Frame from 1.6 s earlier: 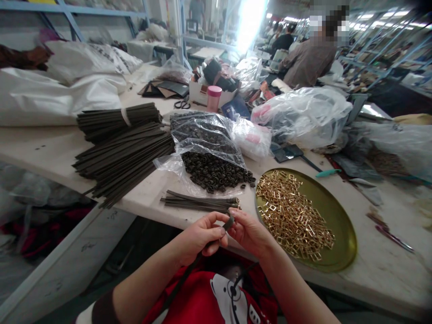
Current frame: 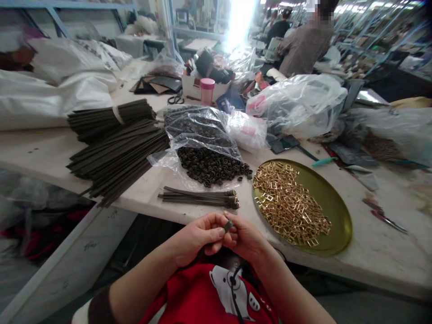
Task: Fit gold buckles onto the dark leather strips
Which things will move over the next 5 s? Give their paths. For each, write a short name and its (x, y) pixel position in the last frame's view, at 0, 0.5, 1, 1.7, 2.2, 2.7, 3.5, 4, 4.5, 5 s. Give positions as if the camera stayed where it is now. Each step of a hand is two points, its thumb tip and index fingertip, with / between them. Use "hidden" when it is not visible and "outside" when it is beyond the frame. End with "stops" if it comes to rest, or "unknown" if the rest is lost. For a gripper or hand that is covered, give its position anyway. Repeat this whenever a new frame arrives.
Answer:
dark leather strip: (226, 229) (219, 215) (218, 228) (218, 224) (226, 204) (216, 206) (208, 215) (207, 208) (213, 210) (213, 214)
gold buckle: hidden hidden hidden hidden hidden hidden (224, 225) (220, 213) (221, 210) (223, 222)
small black keeper loop: (230, 224) (235, 216) (233, 221) hidden hidden hidden hidden hidden hidden hidden
left hand: (229, 230)/(227, 229) (220, 218)/(222, 217) (216, 232)/(218, 233) (219, 226)/(224, 224) (225, 209)/(226, 206) (218, 206)/(220, 210) (221, 217)/(217, 223) (218, 210)/(217, 216) (224, 214)/(223, 218) (224, 220)/(225, 225)
right hand: (226, 211)/(232, 227) (239, 206)/(233, 204) (235, 224)/(227, 208) (232, 213)/(230, 210) (226, 206)/(224, 207) (262, 182)/(260, 185) (231, 230)/(226, 221) (221, 217)/(219, 219) (227, 210)/(223, 208) (226, 218)/(221, 217)

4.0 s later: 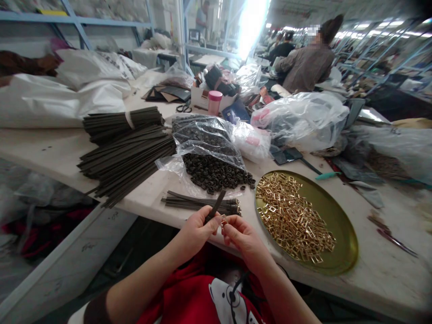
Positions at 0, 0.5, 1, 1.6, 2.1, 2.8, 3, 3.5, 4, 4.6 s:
dark leather strip: (211, 214) (216, 217) (217, 221) (211, 227) (214, 218) (220, 225) (217, 229) (211, 239) (213, 233) (227, 225)
gold buckle: (223, 221) (225, 218) (227, 229) (220, 234) (226, 220) (236, 223) (234, 227) (218, 237) (219, 233) (222, 232)
left hand: (222, 217)/(220, 223) (227, 221)/(227, 225) (228, 227)/(228, 233) (222, 235)/(221, 242) (227, 221)/(224, 234) (218, 229)/(217, 242) (214, 234)/(213, 245) (217, 245)/(220, 244) (221, 234)/(219, 237) (223, 233)/(222, 239)
right hand: (224, 224)/(222, 226) (231, 217)/(227, 215) (230, 225)/(225, 225) (224, 233)/(224, 234) (232, 221)/(231, 215) (239, 219)/(232, 213) (236, 223)/(229, 217) (221, 237)/(219, 230) (223, 228)/(223, 232) (225, 228)/(225, 231)

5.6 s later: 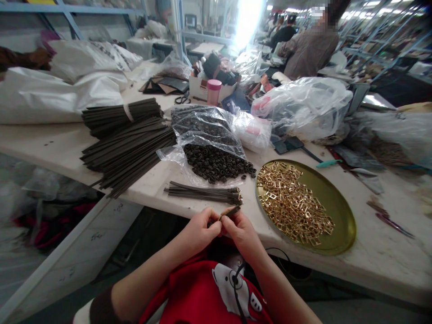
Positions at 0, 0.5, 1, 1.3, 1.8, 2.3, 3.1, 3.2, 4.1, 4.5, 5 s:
dark leather strip: (226, 214) (217, 227) (226, 218) (227, 218) (227, 217) (228, 215) (225, 217) (226, 216) (214, 232) (214, 227) (223, 223)
gold buckle: (221, 219) (221, 223) (222, 218) (223, 219) (223, 222) (222, 220) (221, 219) (222, 219) (223, 226) (223, 227) (223, 223)
left hand: (221, 224)/(220, 227) (219, 221)/(221, 224) (221, 222)/(223, 225) (222, 223)/(224, 226) (224, 223)/(221, 227) (225, 222)/(221, 225) (223, 223)/(219, 228) (223, 224)/(219, 227) (221, 235)/(223, 231) (225, 229)/(220, 231) (223, 225)/(217, 230)
right hand: (221, 217)/(223, 219) (223, 217)/(224, 215) (221, 222)/(221, 216) (222, 223)/(222, 217) (223, 221)/(223, 215) (225, 219)/(223, 214) (229, 214)/(228, 221) (229, 218)/(227, 225) (226, 218)/(227, 221) (225, 219)/(227, 222) (230, 228)/(223, 223)

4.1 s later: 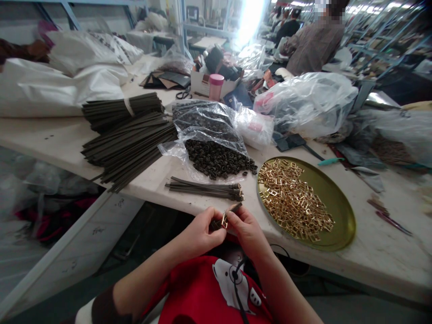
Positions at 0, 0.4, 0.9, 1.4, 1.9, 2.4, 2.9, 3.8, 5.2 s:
dark leather strip: (215, 226) (215, 221) (225, 217) (228, 223) (218, 228) (220, 223) stops
left hand: (222, 229)/(224, 225) (226, 224)/(222, 226) (225, 219)/(218, 225) (225, 222)/(225, 212) (222, 220)/(222, 222) (220, 221)/(223, 222) (224, 227)/(228, 226) (221, 225)/(228, 223) (222, 221)/(227, 221)
right hand: (228, 213)/(228, 216) (226, 214)/(228, 216) (232, 222)/(225, 218) (234, 231)/(224, 217) (221, 229)/(219, 223) (224, 221)/(225, 222) (227, 225)/(232, 222) (226, 223)/(228, 225) (228, 223)/(222, 226)

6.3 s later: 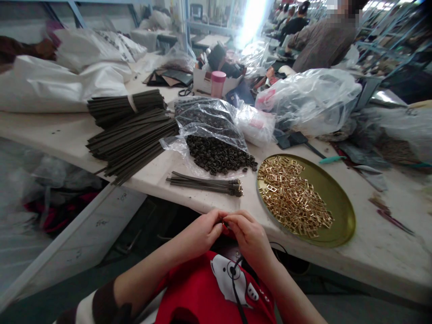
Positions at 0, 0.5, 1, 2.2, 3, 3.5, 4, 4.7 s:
dark leather strip: (223, 224) (220, 219) (217, 212) (223, 225) (222, 195) (224, 195) (224, 205) (221, 209)
gold buckle: hidden (222, 217) (222, 209) (226, 222) (223, 190) (224, 192) (224, 202) (229, 204)
left hand: (223, 226)/(233, 222) (222, 222)/(230, 217) (221, 216)/(224, 199) (224, 226)/(233, 222) (224, 189)/(226, 194) (224, 193)/(226, 199) (222, 203)/(229, 207) (220, 218)/(232, 192)
right hand: (231, 221)/(222, 224) (227, 225)/(219, 213) (227, 218)/(221, 207) (230, 225)/(229, 219) (245, 167)/(244, 170) (229, 199)/(228, 202) (229, 209)/(226, 204) (223, 207)/(216, 198)

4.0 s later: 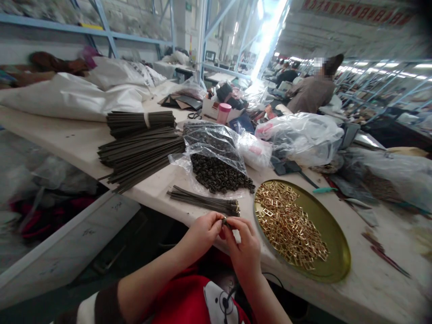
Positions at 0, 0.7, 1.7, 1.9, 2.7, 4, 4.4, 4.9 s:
dark leather strip: (223, 223) (220, 227) (219, 241) (218, 246) (213, 247) (219, 256) (221, 255) (225, 261)
gold buckle: (224, 221) (228, 223) (226, 240) (225, 246) (232, 246) hidden hidden hidden
small black keeper loop: hidden hidden hidden hidden (221, 248) (221, 257) (222, 256) hidden
left hand: (222, 222)/(228, 226) (218, 237)/(232, 212) (219, 245)/(224, 216) (219, 252)/(226, 223) (212, 252)/(211, 262) (218, 259)/(213, 268) (219, 257)/(214, 266) (223, 265)/(215, 281)
right hand: (228, 227)/(226, 222) (223, 225)/(216, 216) (224, 246)/(220, 239) (225, 251)/(220, 245) (228, 249)/(227, 249) (226, 257)/(222, 251) (226, 258)/(220, 249) (226, 266)/(219, 251)

